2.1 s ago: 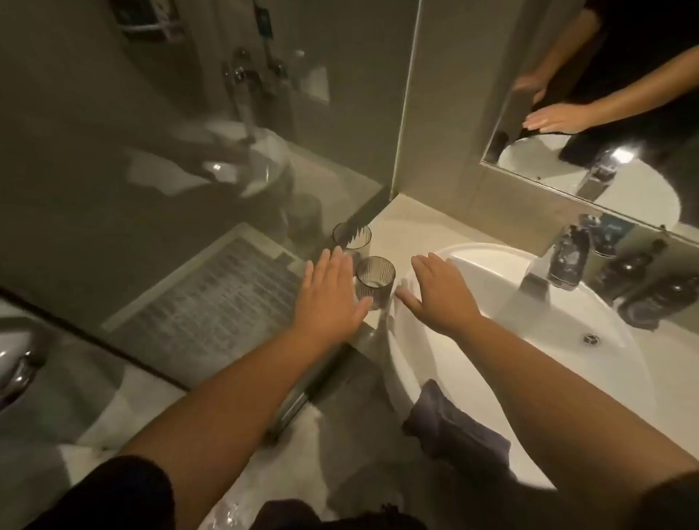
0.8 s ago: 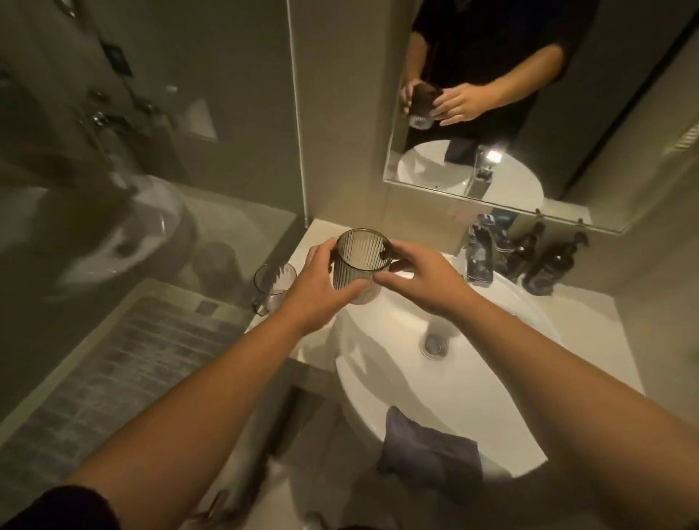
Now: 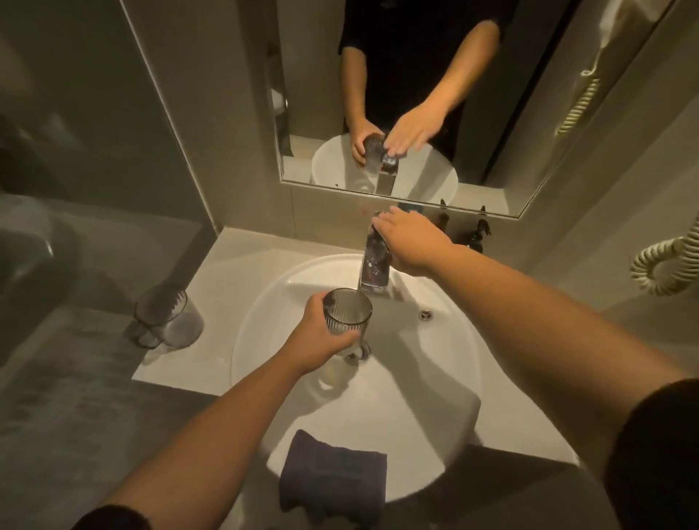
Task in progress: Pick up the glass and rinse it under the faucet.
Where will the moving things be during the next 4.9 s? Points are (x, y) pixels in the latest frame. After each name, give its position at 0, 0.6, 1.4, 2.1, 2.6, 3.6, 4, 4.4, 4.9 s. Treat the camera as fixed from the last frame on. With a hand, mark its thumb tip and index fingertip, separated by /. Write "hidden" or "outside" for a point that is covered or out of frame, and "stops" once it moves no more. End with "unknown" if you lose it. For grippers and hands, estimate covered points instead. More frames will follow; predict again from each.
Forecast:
ribbed smoky glass tumbler: (347, 317) (368, 312) (363, 317) (359, 325) (374, 326) (365, 328) (364, 343) (333, 355) (297, 320)
chrome faucet lever: (378, 245) (379, 223) (380, 223) (390, 222) (390, 222) (390, 222) (390, 222) (381, 226) (387, 235)
left hand: (359, 334)/(334, 294) (379, 330)/(356, 292) (372, 329)/(353, 294) (356, 298)/(358, 305) (360, 304)/(361, 310) (347, 301)/(367, 330) (350, 311)/(373, 342) (332, 329)/(337, 355) (306, 341)/(277, 288)
right hand: (387, 251)/(377, 224) (386, 225)/(373, 213) (384, 228)/(376, 214) (373, 308)/(357, 313) (390, 299)/(365, 308) (363, 302)/(359, 330) (372, 317)/(373, 351) (387, 246)/(380, 206) (333, 320)/(328, 281)

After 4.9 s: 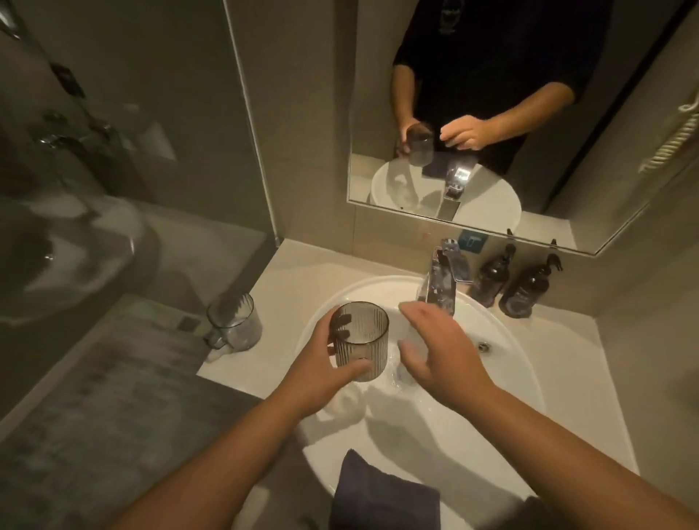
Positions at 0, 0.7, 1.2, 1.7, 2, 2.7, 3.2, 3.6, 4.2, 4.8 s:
ribbed smoky glass tumbler: (360, 340) (291, 303) (296, 304) (290, 311) (281, 320) stops
glass mug with handle: (234, 322) (234, 322) (234, 322) (234, 322) (234, 322) (238, 320) (209, 322) (300, 301) (404, 341) (431, 347)
left hand: (370, 363)/(344, 307) (297, 328)/(285, 289) (301, 326)/(286, 299) (303, 328)/(280, 313) (272, 368)/(258, 353) (217, 329)/(219, 340) (183, 337)/(193, 356) (272, 315)/(273, 339) (385, 345)/(389, 363) (411, 350)/(414, 368)
right hand: (399, 345)/(397, 305) (302, 319)/(301, 281) (308, 313)/(306, 288) (313, 307)/(316, 297) (293, 336)/(288, 316) (239, 351)/(242, 340) (230, 356)/(236, 331) (362, 355)/(362, 332) (453, 288)/(443, 254) (455, 256)/(439, 244)

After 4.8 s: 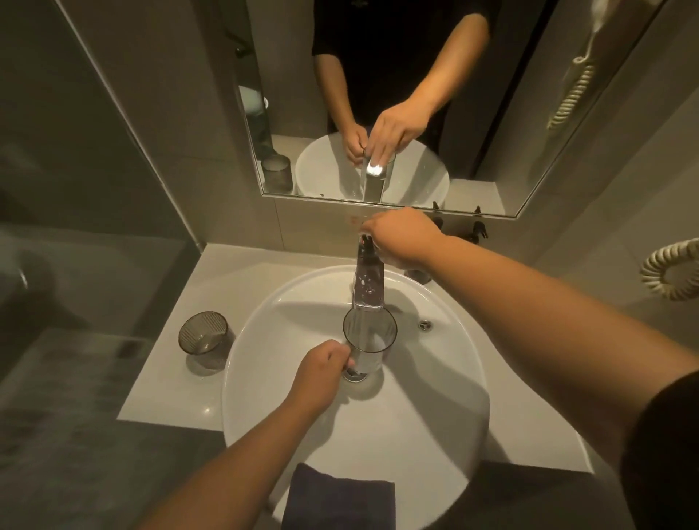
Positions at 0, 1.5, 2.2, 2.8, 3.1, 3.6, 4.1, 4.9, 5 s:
glass mug with handle: (369, 339) (365, 343) (360, 340) (359, 352) (362, 359) (362, 352) (346, 362) (310, 370) (309, 374)
left hand: (346, 349)/(352, 367) (337, 330)/(340, 338) (317, 326)/(333, 327) (347, 322)/(367, 348) (344, 325)/(364, 356) (353, 332)/(363, 363) (346, 336)/(355, 361) (306, 362)/(304, 359) (316, 375)/(290, 343)
right hand: (379, 241)/(363, 230) (360, 356)/(367, 328) (366, 333)/(364, 329) (374, 323)/(366, 335) (376, 325)/(363, 345) (380, 322)/(369, 348) (367, 341)/(368, 327) (353, 360)/(357, 347) (331, 372)/(329, 361)

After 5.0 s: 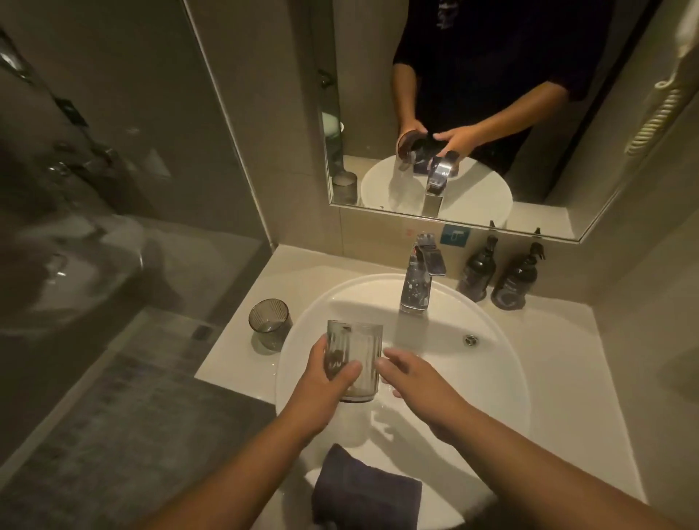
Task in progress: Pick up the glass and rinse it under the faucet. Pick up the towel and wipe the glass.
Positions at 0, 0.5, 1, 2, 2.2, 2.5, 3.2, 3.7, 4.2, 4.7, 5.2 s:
glass mug with handle: (353, 361) (282, 354) (240, 359) (248, 358) (248, 358) (248, 358) (248, 358) (248, 358) (248, 358) (247, 362) (235, 369)
dark purple towel: (366, 492) (366, 492) (366, 492) (366, 492) (366, 492) (369, 494) (376, 492) (330, 443) (285, 394) (254, 336) (263, 363)
left hand: (359, 360)/(339, 332) (273, 386)/(257, 339) (232, 384)/(227, 350) (281, 438)/(297, 420) (307, 449)/(321, 416) (346, 508)/(354, 453) (332, 502)/(334, 489) (296, 432)/(297, 419) (241, 384)/(249, 379) (228, 338)/(237, 333) (225, 351)/(214, 367)
right hand: (372, 359)/(371, 353) (285, 382)/(283, 325) (232, 383)/(248, 337) (356, 450)/(368, 424) (338, 503)/(357, 479) outside/(368, 497) (402, 525)/(401, 523) (325, 468)/(321, 434) (264, 402)/(254, 387) (234, 344)/(229, 332) (241, 368)/(242, 363)

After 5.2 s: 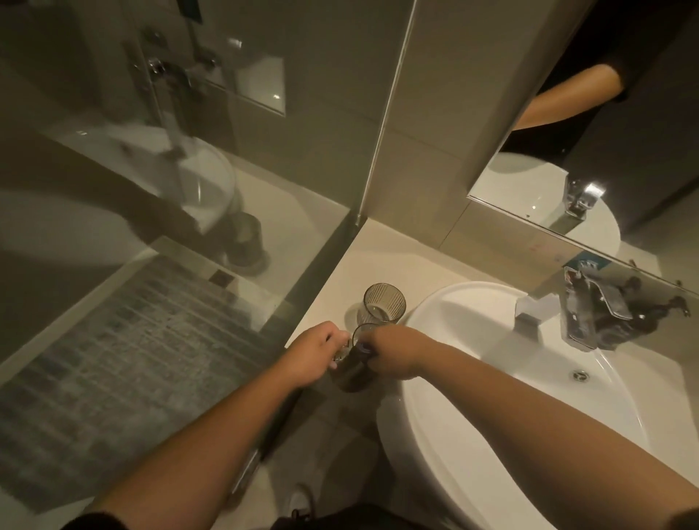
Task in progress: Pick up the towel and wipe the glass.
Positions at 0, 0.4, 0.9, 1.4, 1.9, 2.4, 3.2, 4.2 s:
glass mug with handle: (358, 356) (397, 344) (476, 334) (529, 357) (568, 318) (578, 361) (631, 344) (613, 348)
dark purple towel: (365, 350) (400, 363) (482, 345) (578, 398) (590, 334) (627, 400) (665, 358) (685, 386)
left hand: (347, 333)/(337, 350) (382, 331)/(373, 347) (431, 274)/(464, 300) (490, 286)/(508, 288) (538, 232)/(544, 245) (542, 275)/(559, 279) (587, 243)/(600, 250) (563, 271)/(590, 264)
right hand: (369, 358)/(367, 352) (391, 382)/(386, 352) (494, 393)/(468, 368) (515, 423)/(498, 345) (577, 382)/(515, 349) (565, 430)/(514, 354) (624, 420)/(574, 381) (607, 418)/(556, 337)

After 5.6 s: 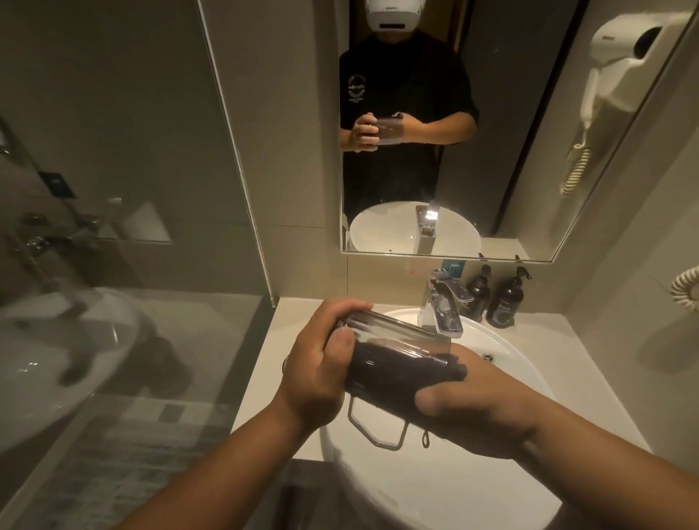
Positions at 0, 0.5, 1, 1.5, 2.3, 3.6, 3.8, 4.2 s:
glass mug with handle: (398, 364) (330, 322) (367, 337) (364, 339) (376, 335) (396, 321) (390, 322) (379, 308)
dark purple towel: (402, 377) (484, 321) (409, 331) (397, 320) (418, 302) (437, 279) (429, 279) (421, 309)
left hand: (349, 324)/(370, 305) (289, 304)/(310, 302) (340, 333)/(382, 339) (347, 312)/(377, 320) (345, 302)/(387, 318) (368, 300)/(397, 309) (354, 290)/(390, 305) (371, 296)/(395, 301)
right hand: (416, 410)/(367, 354) (492, 312)/(456, 283) (387, 376)/(386, 335) (381, 376)/(382, 304) (414, 323)/(418, 269) (432, 304)/(435, 257) (419, 316)/(418, 261) (407, 360)/(413, 291)

